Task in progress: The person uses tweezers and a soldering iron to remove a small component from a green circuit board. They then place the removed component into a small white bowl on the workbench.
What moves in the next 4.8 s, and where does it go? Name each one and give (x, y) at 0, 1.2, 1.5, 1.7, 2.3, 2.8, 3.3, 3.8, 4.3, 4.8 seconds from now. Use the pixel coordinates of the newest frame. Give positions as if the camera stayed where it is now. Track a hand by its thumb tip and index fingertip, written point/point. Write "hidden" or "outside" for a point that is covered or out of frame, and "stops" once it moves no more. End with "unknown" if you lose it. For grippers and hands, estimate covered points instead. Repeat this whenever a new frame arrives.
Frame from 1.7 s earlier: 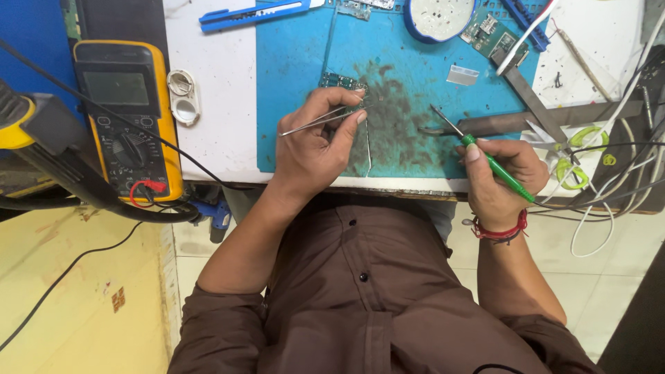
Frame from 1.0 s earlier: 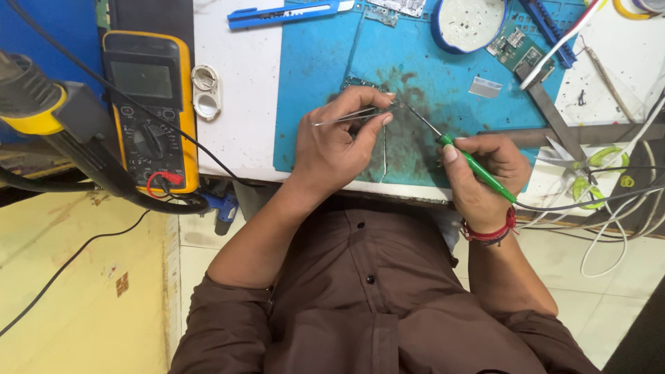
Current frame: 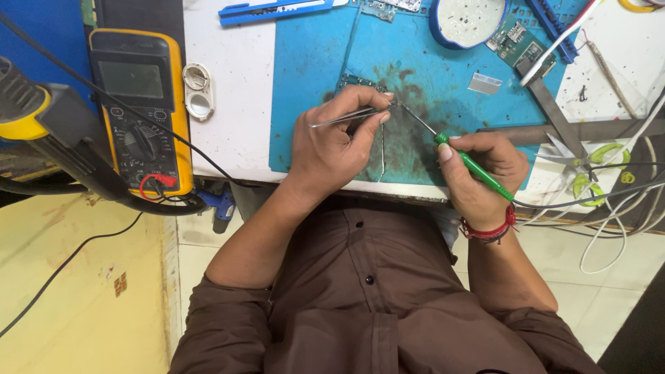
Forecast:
green-handled soldering iron: (457, 153) (457, 152) (455, 153) (455, 153) (456, 152) (455, 154) (457, 152) (493, 163) (502, 170) (500, 164)
right hand: (447, 144)/(456, 141) (445, 145)/(455, 140) (444, 146)/(454, 142) (444, 146)/(454, 141) (444, 146)/(452, 142) (443, 146)/(453, 141) (445, 145)/(455, 141) (486, 152)/(496, 153) (496, 157)/(502, 161) (494, 153)/(501, 154)

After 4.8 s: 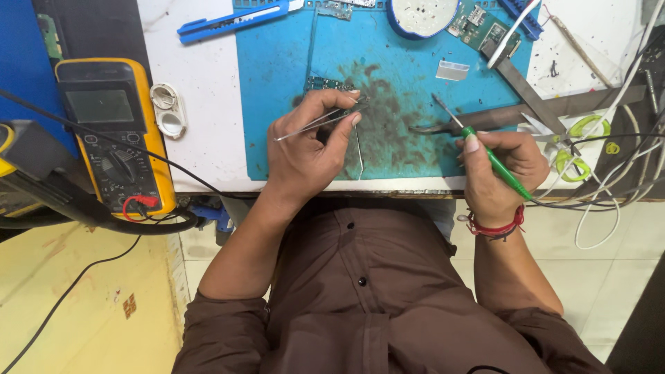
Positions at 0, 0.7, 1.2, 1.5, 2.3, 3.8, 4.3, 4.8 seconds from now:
green-handled soldering iron: (483, 149) (479, 150) (489, 149) (486, 149) (439, 142) stops
right hand: (475, 137)/(483, 138) (472, 140)/(478, 142) (479, 137)/(489, 139) (478, 137)/(487, 139) (430, 137)/(437, 132) stops

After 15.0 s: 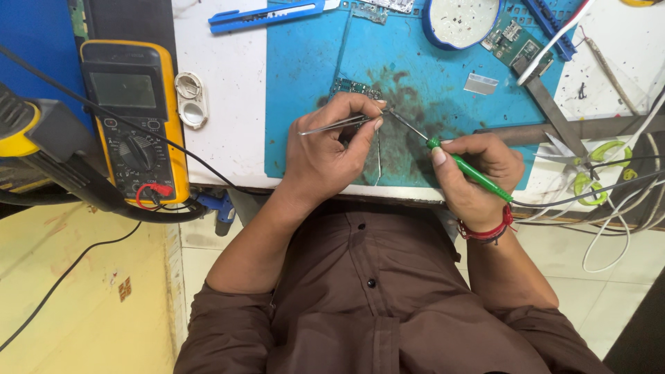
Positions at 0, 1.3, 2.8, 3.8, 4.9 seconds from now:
metal tweezers: (341, 126) (341, 125) (326, 105) (369, 7) (336, 23)
left hand: (376, 119)/(371, 113) (376, 120)/(372, 114) (380, 100)/(373, 84) (413, 19)/(412, 13) (396, 44)/(390, 36)

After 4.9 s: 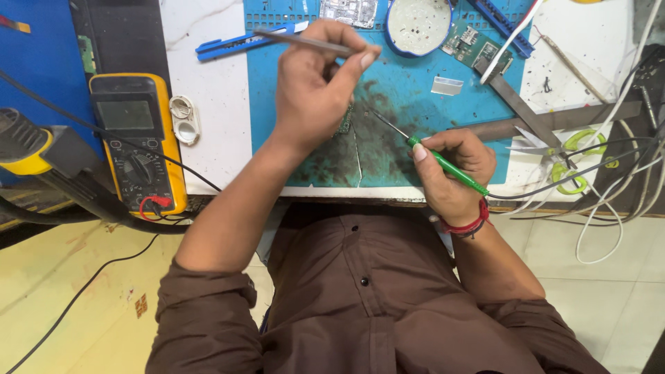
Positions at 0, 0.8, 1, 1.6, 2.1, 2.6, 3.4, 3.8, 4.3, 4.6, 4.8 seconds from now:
metal tweezers: (310, 43) (321, 127) (322, 127) (322, 128) (323, 130) stops
left hand: (367, 57)/(360, 50) (356, 121)/(351, 116) stops

